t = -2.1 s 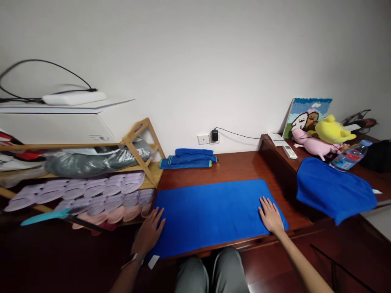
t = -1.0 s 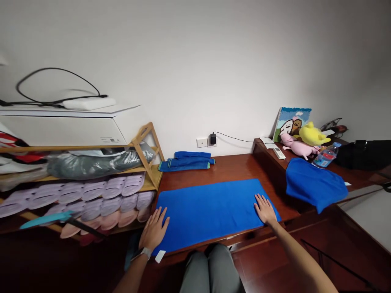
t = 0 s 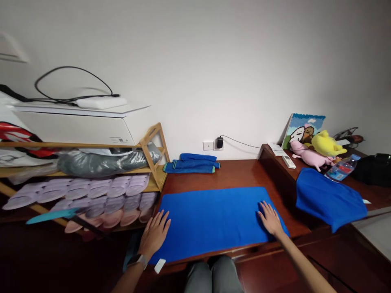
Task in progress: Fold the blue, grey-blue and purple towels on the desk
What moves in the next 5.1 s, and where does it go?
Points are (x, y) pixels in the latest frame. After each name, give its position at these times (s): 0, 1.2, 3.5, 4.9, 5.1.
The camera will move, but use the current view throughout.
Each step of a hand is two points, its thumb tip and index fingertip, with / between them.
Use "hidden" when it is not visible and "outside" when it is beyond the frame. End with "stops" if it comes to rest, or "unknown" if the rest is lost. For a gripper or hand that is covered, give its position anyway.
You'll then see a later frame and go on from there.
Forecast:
blue towel: (217, 220) (213, 215) (213, 220) (169, 233) (146, 235)
left hand: (169, 220)/(169, 210) (185, 198)/(183, 192) (272, 233)/(276, 228) (125, 262)/(128, 262) (95, 257)/(101, 254)
right hand: (258, 210)/(259, 202) (237, 192)/(238, 184) (255, 179)/(255, 182) (154, 191)/(158, 192) (171, 180)/(173, 178)

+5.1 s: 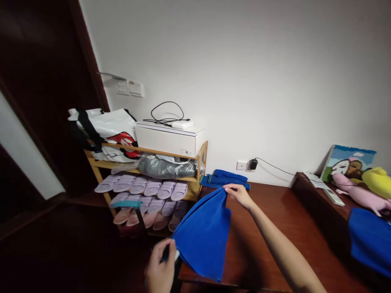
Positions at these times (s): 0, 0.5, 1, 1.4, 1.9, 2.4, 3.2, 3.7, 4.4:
blue towel: (205, 234) (269, 243) (308, 260) (304, 239) (256, 243) (251, 236) (249, 232) (252, 233) (251, 228)
left hand: (173, 241)/(171, 241) (218, 209)/(208, 204) (255, 219)/(243, 213) (250, 220)/(240, 215) (233, 202)/(234, 203) (230, 198)/(231, 199) (239, 206)/(239, 198) (247, 211)/(247, 202) (246, 207)/(246, 201)
right hand: (225, 189)/(222, 187) (324, 204)/(312, 193) (362, 233)/(351, 228) (374, 239)/(370, 236) (274, 205)/(271, 208) (269, 204)/(267, 204) (255, 205)/(256, 199) (256, 208)/(255, 201) (252, 205)/(251, 198)

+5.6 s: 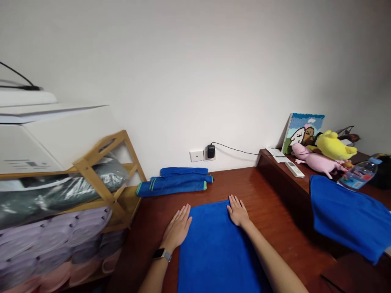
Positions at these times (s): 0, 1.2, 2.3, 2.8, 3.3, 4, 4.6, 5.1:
blue towel: (214, 247) (216, 251) (218, 250) (218, 249) (217, 255) (218, 254) (218, 257) (217, 258)
left hand: (191, 217)/(191, 205) (209, 233)/(211, 218) (203, 264)/(200, 243) (206, 272)/(203, 249) (210, 261)/(205, 241) (204, 289)/(202, 263) (213, 243)/(212, 227) (201, 258)/(198, 236)
right hand: (229, 204)/(230, 196) (213, 231)/(212, 216) (244, 241)/(243, 226) (248, 256)/(247, 237) (220, 250)/(222, 231) (233, 271)/(232, 248) (219, 237)/(219, 221) (229, 240)/(228, 223)

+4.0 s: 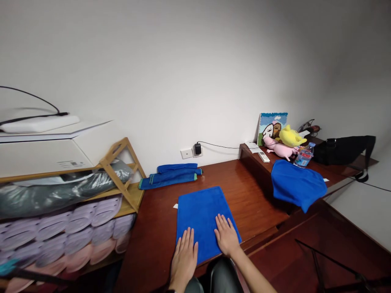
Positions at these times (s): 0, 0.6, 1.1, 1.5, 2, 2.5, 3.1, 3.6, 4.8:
blue towel: (205, 222) (205, 228) (205, 227) (205, 226) (204, 228) (206, 229) (205, 230) (204, 227) (291, 184)
left hand: (195, 244)/(194, 230) (201, 217)/(201, 207) (192, 225)/(190, 213) (184, 246)/(182, 230) (201, 217)/(201, 207) (181, 224)/(179, 213) (187, 208)/(183, 200) (180, 198)/(180, 197) (286, 139)/(283, 138)
right hand: (215, 230)/(215, 217) (205, 211)/(206, 202) (212, 212)/(213, 202) (225, 226)/(226, 214) (204, 211)/(205, 202) (218, 205)/(221, 197) (214, 195)/(216, 188) (216, 189)/(215, 188) (347, 151)/(344, 152)

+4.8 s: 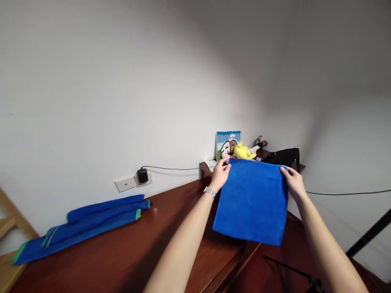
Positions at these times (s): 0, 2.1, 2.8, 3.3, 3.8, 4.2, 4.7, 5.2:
blue towel: (105, 208) (86, 218) (77, 248) outside hidden outside outside outside
left hand: (232, 161)/(230, 160) outside outside outside unknown
right hand: (281, 168)/(280, 167) (125, 203)/(126, 203) (127, 219)/(129, 215) (61, 200)/(68, 197) (45, 292)/(52, 286) (197, 233)/(205, 240) (180, 275)/(183, 267) unknown

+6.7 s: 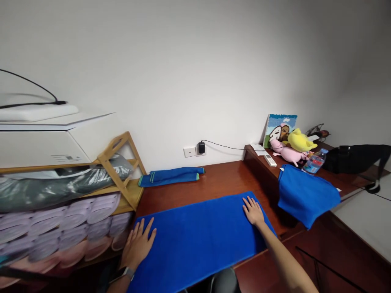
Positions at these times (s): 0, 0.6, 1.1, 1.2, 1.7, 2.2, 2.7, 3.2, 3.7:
left hand: (153, 231)/(150, 219) (153, 222)/(150, 212) (154, 225)/(150, 212) (154, 225)/(150, 212) (154, 223)/(149, 211) (154, 223)/(149, 211) (156, 217)/(153, 207) (162, 219)/(157, 207) (163, 220)/(163, 209)
right hand: (243, 206)/(243, 198) (240, 199)/(241, 191) (220, 200)/(220, 192) (191, 209)/(190, 198) (219, 198)/(223, 191) (247, 193)/(250, 187) (205, 199)/(206, 190) (230, 194)/(232, 188) (236, 195)/(238, 188)

